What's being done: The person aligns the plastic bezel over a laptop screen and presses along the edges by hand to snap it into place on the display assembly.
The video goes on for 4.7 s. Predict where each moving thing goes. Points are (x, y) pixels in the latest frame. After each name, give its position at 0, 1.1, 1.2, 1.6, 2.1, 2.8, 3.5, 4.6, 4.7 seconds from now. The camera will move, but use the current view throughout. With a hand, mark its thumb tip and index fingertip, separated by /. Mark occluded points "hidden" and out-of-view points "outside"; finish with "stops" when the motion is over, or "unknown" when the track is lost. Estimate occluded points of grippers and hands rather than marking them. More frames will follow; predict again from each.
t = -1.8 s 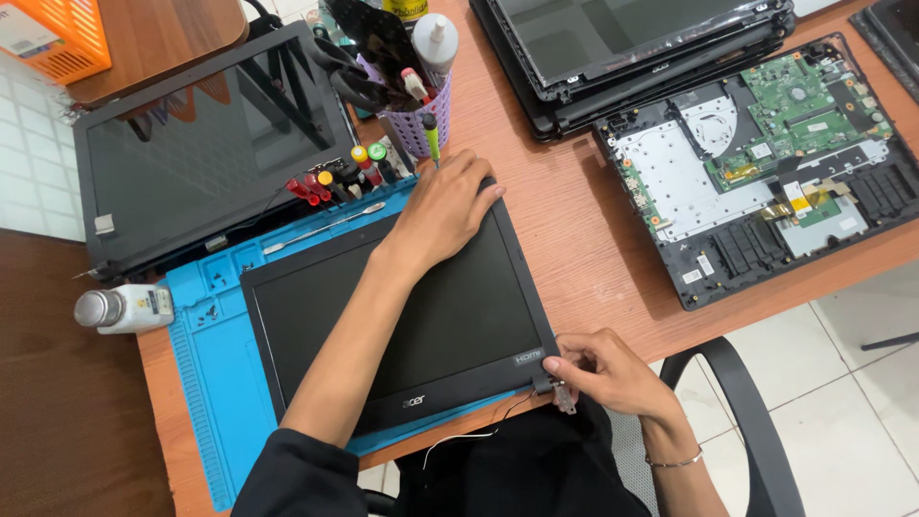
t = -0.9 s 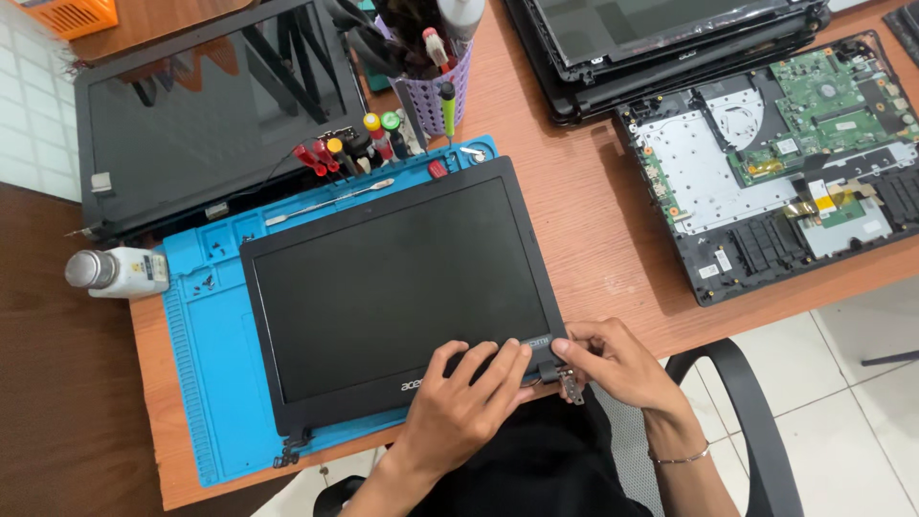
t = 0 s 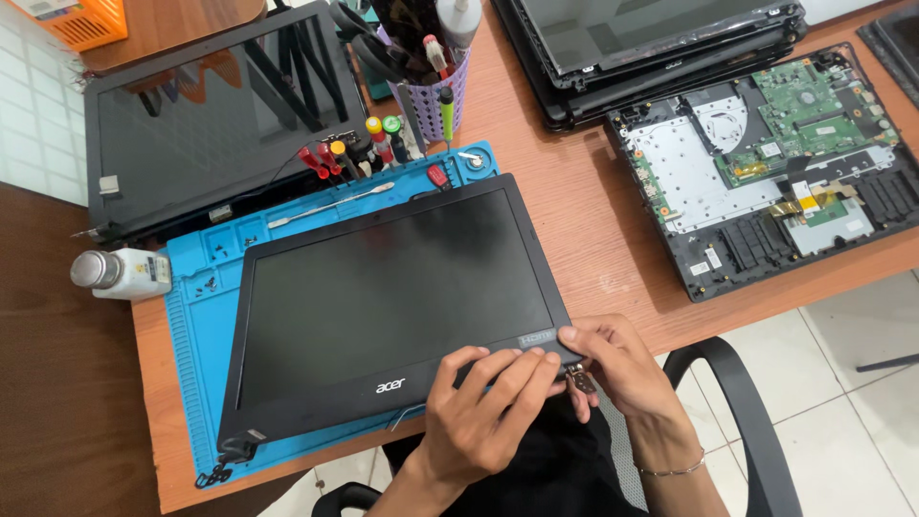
black Acer laptop display assembly with bezel: (398, 299) (389, 297) (391, 297) (390, 295) (383, 290) stops
left hand: (557, 380)/(550, 358) (513, 365)/(514, 339) (514, 365)/(515, 339) (527, 366)/(527, 347) (527, 359)/(528, 342) (530, 353)/(525, 331) (497, 359)/(494, 325) (514, 346)/(511, 332) (514, 346)/(510, 332)
right hand: (569, 328)/(564, 366) (573, 320)/(572, 360) (575, 320)/(570, 359) (572, 320)/(575, 363) (593, 309)/(594, 359) (564, 321)/(572, 312) (563, 320)/(575, 311) (569, 333)/(539, 296) (567, 329)/(537, 296)

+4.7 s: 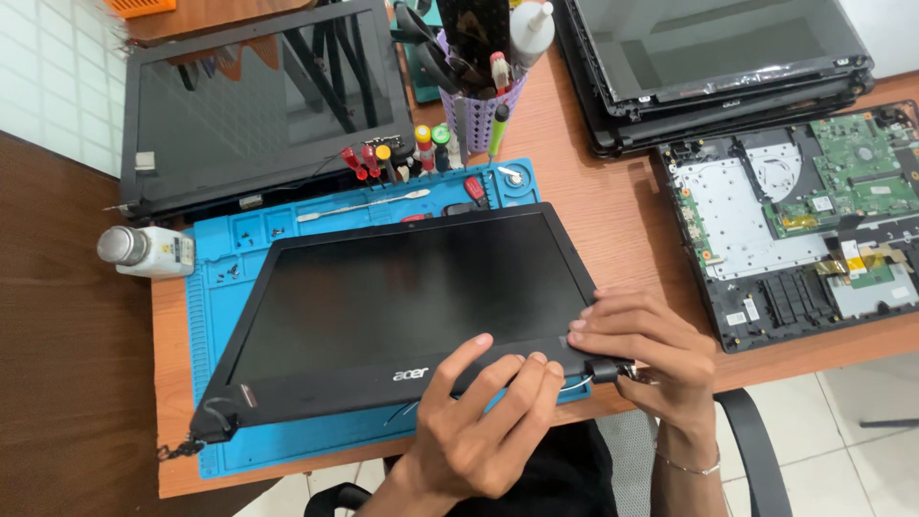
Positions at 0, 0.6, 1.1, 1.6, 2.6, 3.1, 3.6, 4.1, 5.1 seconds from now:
left hand: (554, 380)/(552, 366) (545, 373)/(549, 347) (563, 377)/(564, 348) (552, 384)/(554, 357) (535, 447)/(507, 386) (515, 396)/(515, 370) (517, 396)/(520, 376) (539, 401)/(544, 377) (545, 391)/(546, 361)
right hand: (601, 364)/(577, 328) (590, 366)/(571, 334) (589, 353)/(596, 337) (592, 355)/(598, 336) (585, 364)/(589, 347) (579, 368)/(587, 347) (578, 368)/(585, 350) (582, 367)/(587, 350) (585, 375)/(583, 356)

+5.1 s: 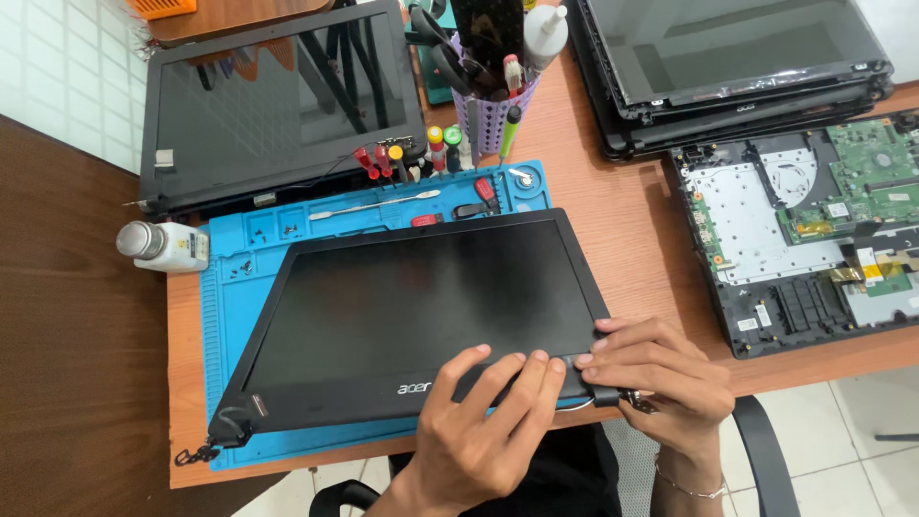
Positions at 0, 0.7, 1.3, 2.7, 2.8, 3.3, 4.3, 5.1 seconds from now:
black Acer laptop display assembly with bezel: (424, 309) (421, 310) (416, 311) (410, 306) (411, 304) (414, 304) (413, 293) (408, 301)
left hand: (553, 392)/(554, 362) (525, 392)/(525, 366) (528, 392)/(522, 367) (482, 387)/(472, 355) (489, 385)/(480, 361) (496, 383)/(488, 361) (482, 362)/(472, 338) (490, 367)/(476, 350)
right hand: (593, 378)/(591, 358) (591, 370)/(591, 352) (581, 382)/(570, 362) (588, 362)/(588, 340) (579, 364)/(589, 340) (589, 358)/(593, 330) (579, 343)/(610, 295) (572, 372)/(573, 338)

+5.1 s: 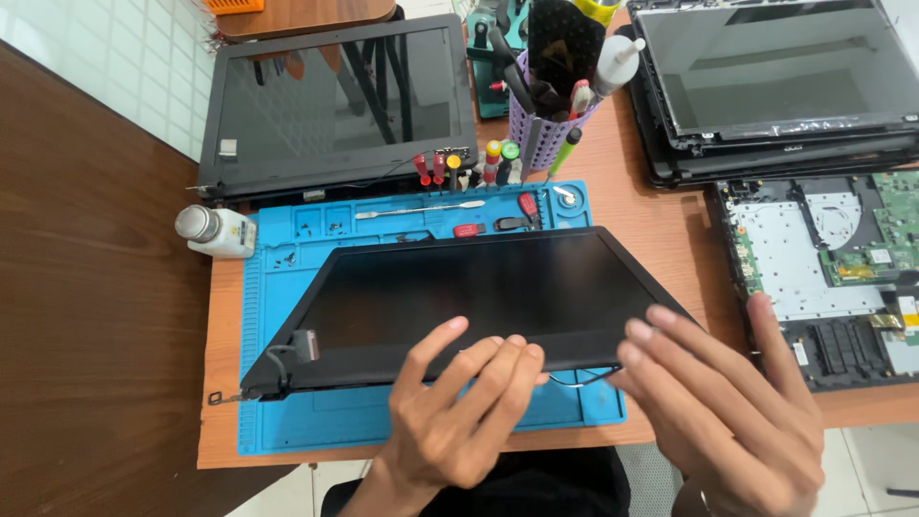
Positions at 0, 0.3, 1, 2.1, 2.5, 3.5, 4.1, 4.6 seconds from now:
black Acer laptop display assembly with bezel: (470, 297) (470, 303) (472, 307) (477, 305) (471, 305) (466, 312) (467, 325) (468, 327)
left hand: (545, 369)/(535, 351) (549, 375)/(536, 354) (523, 388)/(518, 368) (490, 384)/(484, 371) (491, 384)/(484, 371) (453, 398)/(449, 385) (411, 414)/(417, 395) (404, 406)/(405, 398)
right hand: (622, 383)/(632, 348) (635, 387)/(613, 339) (637, 378)/(600, 333) (587, 378)/(560, 344) (575, 372)/(544, 346) (529, 428)/(508, 361) (503, 401)/(477, 374) (516, 396)/(478, 379)

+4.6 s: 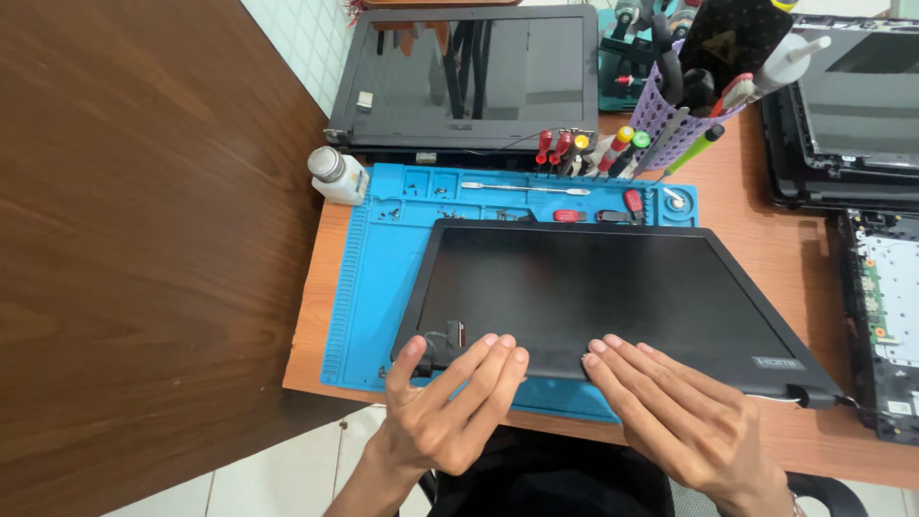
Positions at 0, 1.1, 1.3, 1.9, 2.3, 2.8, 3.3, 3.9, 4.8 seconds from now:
black Acer laptop display assembly with bezel: (592, 297) (575, 302) (579, 301) (571, 302) (568, 304) (569, 302) (570, 300) (572, 295) (568, 304)
left hand: (514, 362)/(518, 354) (465, 366)/(478, 360) (457, 370)/(439, 368) (443, 371)/(412, 335) (440, 369)/(423, 347) (447, 368)/(429, 340) (451, 352)/(434, 333) (445, 338)/(416, 308) (422, 347)/(404, 342)
right hand: (629, 374)/(595, 349) (577, 364)/(542, 342) (580, 359)/(549, 340) (588, 337)/(566, 326) (584, 344)/(566, 331) (581, 343)/(563, 327) (587, 337)/(568, 323) (597, 328)/(579, 313) (587, 349)/(575, 334)

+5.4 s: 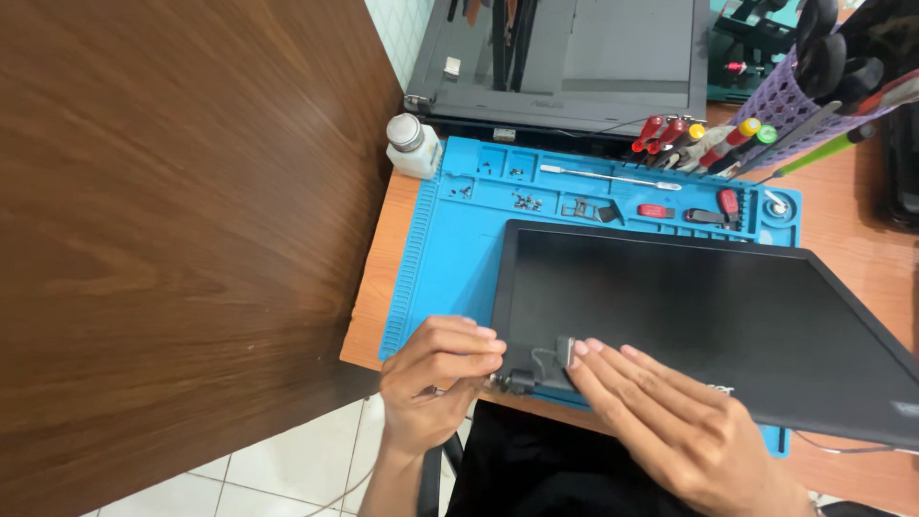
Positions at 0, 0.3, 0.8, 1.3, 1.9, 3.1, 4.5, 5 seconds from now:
black Acer laptop display assembly with bezel: (686, 323) (673, 320) (659, 326) (651, 328) (652, 330) (634, 331) (640, 322) (639, 313)
left hand: (497, 364)/(492, 361) (470, 358)/(473, 366) (485, 357)/(458, 388) (479, 340)/(465, 378) (481, 326)/(465, 360) (481, 295)/(468, 325) (486, 266)/(476, 298) (504, 214)/(499, 214)
right hand: (618, 403)/(586, 345) (584, 407)/(564, 371) (558, 407)/(543, 384) (552, 415)/(536, 392) (552, 418)/(536, 398) (823, 343)/(842, 319) (813, 304)/(808, 292) (801, 294)/(797, 287)

